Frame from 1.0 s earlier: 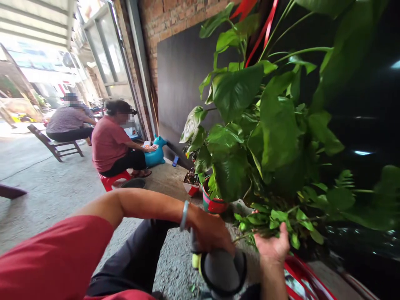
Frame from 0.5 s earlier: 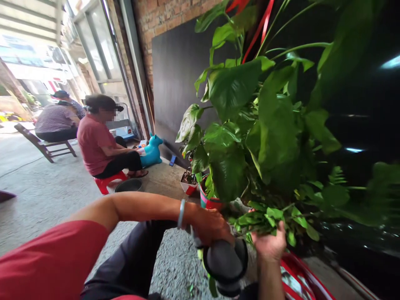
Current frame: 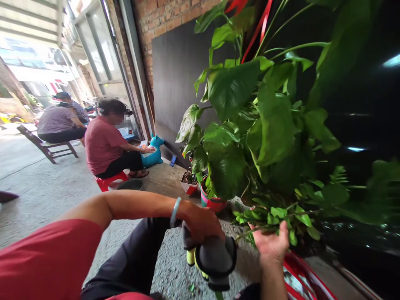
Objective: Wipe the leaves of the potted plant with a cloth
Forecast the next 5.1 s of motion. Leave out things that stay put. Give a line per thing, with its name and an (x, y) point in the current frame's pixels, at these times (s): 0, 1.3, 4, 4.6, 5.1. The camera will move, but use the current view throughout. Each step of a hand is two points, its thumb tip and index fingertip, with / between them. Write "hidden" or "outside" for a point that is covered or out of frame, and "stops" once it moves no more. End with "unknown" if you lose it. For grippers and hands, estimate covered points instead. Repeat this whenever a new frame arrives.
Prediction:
grey cloth with dark trim: (215, 256) (252, 196) (243, 242) (218, 152) (248, 162)
left hand: (204, 240)/(221, 243) (235, 203)/(245, 182) (225, 235)/(235, 229) (208, 172)/(210, 150) (231, 180)/(240, 157)
right hand: (283, 219)/(270, 211) (280, 217)/(267, 212) (277, 218)/(260, 213) (276, 215)/(265, 209) (276, 216)/(267, 209)

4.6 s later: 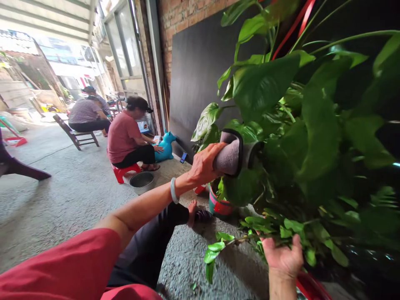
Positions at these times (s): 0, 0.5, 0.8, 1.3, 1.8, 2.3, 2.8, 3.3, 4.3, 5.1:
grey cloth with dark trim: (236, 155) (272, 169) (263, 207) (269, 235) (260, 230) (260, 203) (261, 204) (257, 208) (274, 211) (260, 230)
left hand: (224, 175)/(228, 152) (250, 187)/(262, 163) (245, 205)/(261, 193) (251, 229)/(268, 220) (247, 218)/(262, 216) (249, 199)/(257, 197) (251, 206)/(259, 198) (244, 214)/(255, 199) (258, 222)/(268, 200) (246, 230)/(264, 217)
right hand: (296, 231)/(283, 221) (296, 231)/(285, 222) (298, 232)/(287, 222) (301, 237)/(286, 228) (304, 237)/(289, 227) (298, 232)/(286, 224) (295, 231)/(285, 224) (296, 232)/(287, 227) unknown

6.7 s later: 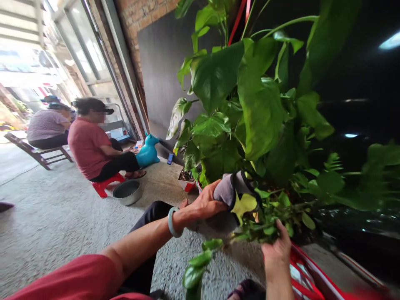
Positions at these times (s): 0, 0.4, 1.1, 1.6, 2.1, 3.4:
grey cloth with dark trim: (232, 193) (231, 193) (233, 173) (259, 191) (257, 188) (250, 214)
left hand: (223, 207)/(229, 193) (223, 211)/(229, 199) (233, 194)/(237, 175) (252, 208)/(255, 186) (250, 203)/(252, 182) (240, 222)/(244, 208)

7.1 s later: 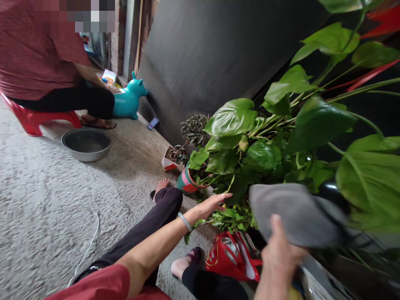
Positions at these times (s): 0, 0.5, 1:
grey cloth with dark trim: (295, 214) (301, 211) (307, 208)

